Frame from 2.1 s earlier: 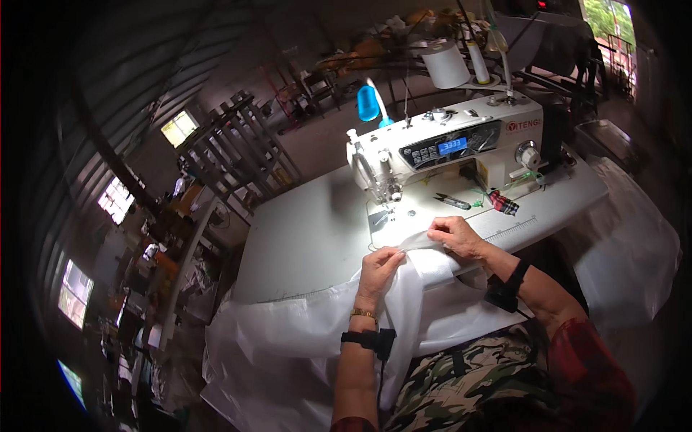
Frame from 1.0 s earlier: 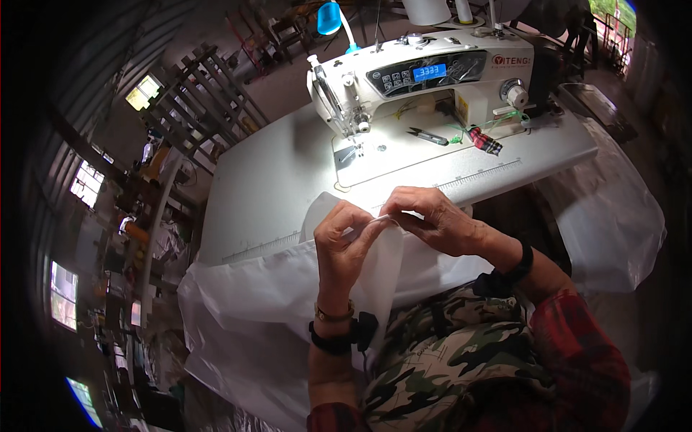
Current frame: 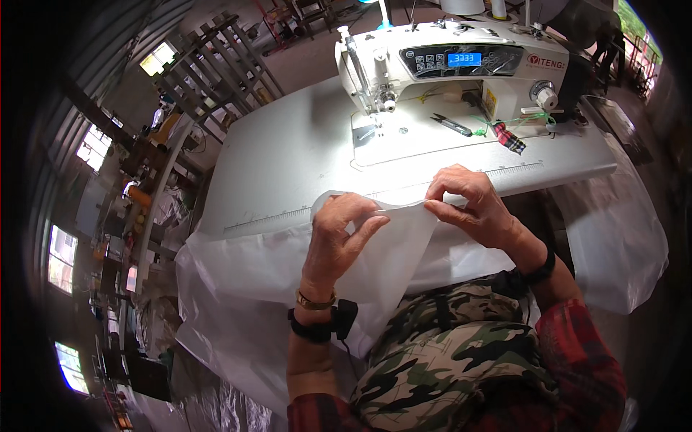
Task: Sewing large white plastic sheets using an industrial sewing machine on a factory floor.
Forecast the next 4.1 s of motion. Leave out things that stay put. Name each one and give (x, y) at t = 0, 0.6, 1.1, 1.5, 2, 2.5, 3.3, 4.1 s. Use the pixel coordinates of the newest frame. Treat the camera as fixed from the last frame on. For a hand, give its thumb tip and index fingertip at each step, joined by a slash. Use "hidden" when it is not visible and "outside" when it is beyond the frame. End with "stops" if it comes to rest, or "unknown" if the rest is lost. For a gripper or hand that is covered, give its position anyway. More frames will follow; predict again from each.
large white plastic sheet: (287, 281) (323, 284) (319, 277) (348, 284) (334, 265) (322, 255) (333, 263) (332, 262)
left hand: (382, 218)/(374, 214) (334, 210)/(325, 209) (341, 232)/(324, 193) (382, 217)/(360, 211) (341, 178)/(319, 192) (309, 155)/(295, 172) (298, 161)/(285, 182) (297, 163)/(288, 186)
right hand: (426, 207)/(433, 207) (445, 209)/(450, 207) (431, 203)/(434, 199) (393, 216)/(398, 204) (353, 235)/(337, 237) (361, 242)/(360, 257) (371, 254)/(377, 244) (360, 260)/(363, 247)

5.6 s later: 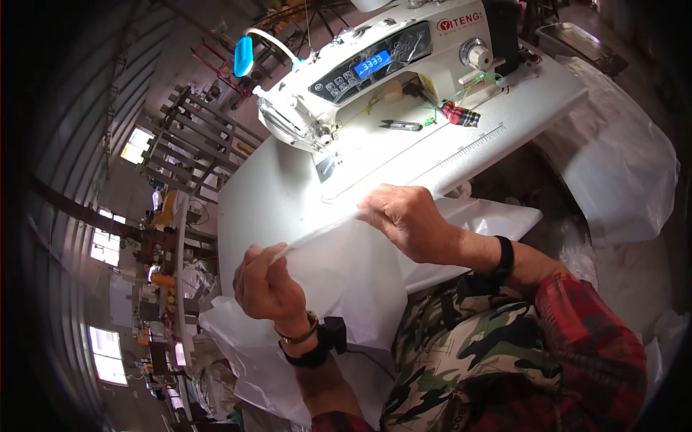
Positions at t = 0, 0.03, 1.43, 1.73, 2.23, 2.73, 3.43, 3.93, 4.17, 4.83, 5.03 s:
large white plastic sheet: (324, 297) (325, 297) (316, 308) (313, 312) (314, 316) (310, 317) (290, 300) (290, 286) (291, 289) (296, 280) (295, 281)
left hand: (269, 247)/(269, 245) (276, 248)/(274, 246) (371, 215)/(372, 229) (375, 215)/(374, 230) (376, 211)/(379, 229) (372, 203)/(375, 222) (341, 179)/(336, 195) (344, 156)/(350, 163) (350, 157)/(355, 166) (351, 163)/(348, 168) (345, 165)/(340, 168)
right hand: (364, 216)/(369, 207) (367, 216)/(370, 206) (384, 232)/(399, 241) (390, 230)/(398, 239) (400, 235)/(392, 220) (407, 234)/(381, 205) (355, 194)/(363, 206) (368, 172)/(359, 161) (371, 174)/(362, 161) (361, 169)/(359, 167) (360, 174)/(357, 172)

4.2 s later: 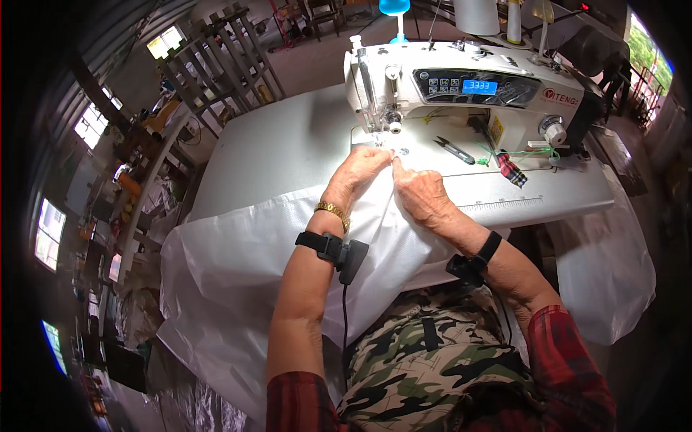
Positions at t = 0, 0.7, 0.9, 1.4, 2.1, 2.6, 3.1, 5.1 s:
large white plastic sheet: (270, 259) (277, 250) (275, 252) (276, 255) (281, 249) (282, 245) (283, 241) (281, 249)
left hand: (392, 154)/(392, 165) (385, 159)/(379, 163) (378, 158)/(372, 159) (391, 206)/(380, 174) (385, 196)/(376, 167) (383, 195)/(376, 166) (385, 185)/(376, 162) (376, 180)/(377, 165)
right hand: (406, 180)/(403, 164) (396, 170)/(393, 168) (392, 174)/(389, 171) (384, 178)/(386, 171) (381, 176)/(380, 166) (379, 178)/(381, 169) (380, 174)/(382, 166) (386, 144)/(382, 144)

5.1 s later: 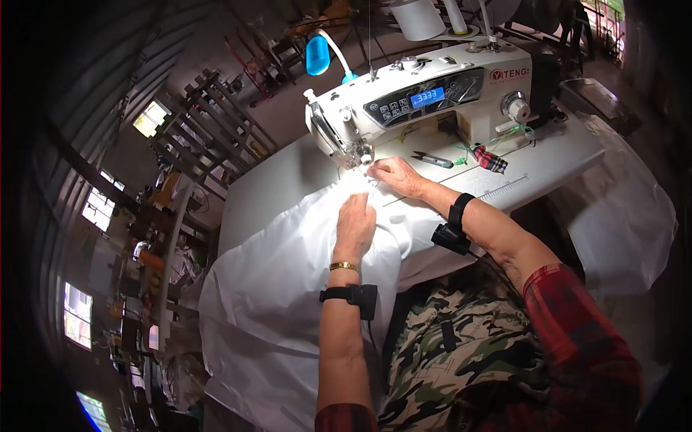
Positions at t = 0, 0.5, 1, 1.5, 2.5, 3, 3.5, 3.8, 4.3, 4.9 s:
large white plastic sheet: (301, 289) (311, 288) (310, 289) (304, 295) (306, 305) stops
left hand: (368, 209)/(366, 194) (381, 341)/(355, 329) (380, 352)/(371, 347) (355, 368)/(351, 363) (283, 394)/(289, 389) (289, 405)/(287, 399) (291, 420)/(274, 407) (278, 412)/(271, 406) (284, 411)/(280, 402) (292, 384)/(298, 390)
right hand: (368, 174)/(366, 174) (424, 299)/(417, 284) (395, 285)/(390, 287) (368, 306)/(372, 306) (446, 315)/(445, 320) (389, 300)/(381, 302) (345, 230)/(327, 234) (352, 218)/(331, 222) (330, 363)/(325, 369) (387, 391)/(388, 391)

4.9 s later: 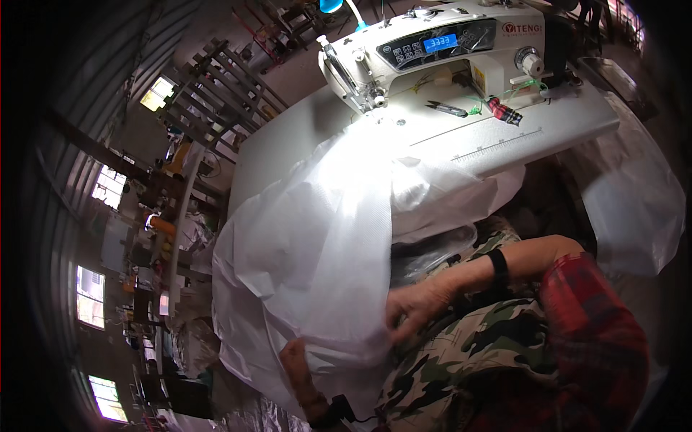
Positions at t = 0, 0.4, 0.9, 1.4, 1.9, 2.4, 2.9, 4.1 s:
large white plastic sheet: (311, 251) (313, 254) (319, 260) (320, 258) (313, 261) (326, 257) (331, 256) (325, 254)
left hand: (299, 339)/(305, 346) (324, 321)/(314, 312) (375, 288)/(380, 290) (353, 282)/(359, 285) (382, 286)/(383, 289) (391, 287)/(393, 295) (366, 284)/(367, 284) (370, 285)/(371, 285)
right hand: (397, 346)/(398, 345) (395, 309)/(404, 314) (410, 292)/(413, 289) (449, 226)/(452, 223) (419, 289)/(424, 295) (400, 339)/(410, 331) (385, 273)/(374, 251) (483, 178)/(478, 172)

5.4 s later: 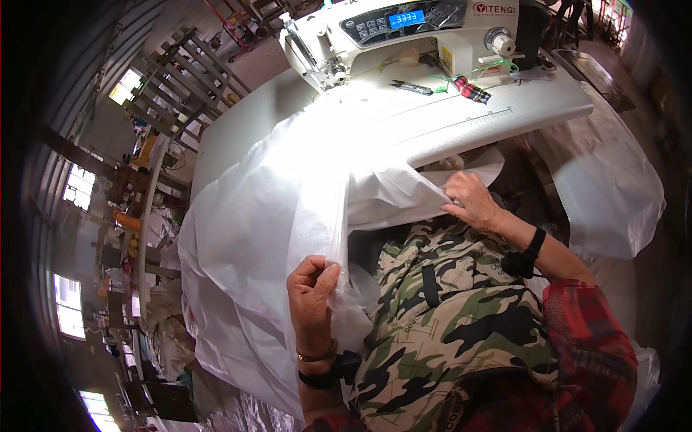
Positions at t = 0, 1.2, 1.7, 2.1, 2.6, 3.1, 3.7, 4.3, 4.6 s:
large white plastic sheet: (283, 240) (281, 246) (271, 228) (250, 217) (257, 259) (263, 285) (262, 281) (265, 255) (272, 234)
left hand: (334, 265)/(337, 267) (354, 269)/(360, 270) (275, 246)/(274, 250) (299, 273)/(301, 268) (347, 285)/(345, 278) (340, 280)/(330, 263) (336, 266)/(333, 263) (337, 277)/(332, 262) (367, 276)/(367, 263)
right hand: (446, 208)/(448, 198) (383, 326)/(380, 315) (343, 268)/(322, 217) (251, 278)/(234, 258) (356, 236)/(354, 229) (344, 226)/(337, 219) (348, 220)/(348, 203) (349, 179)/(348, 153) (341, 150)/(343, 129)

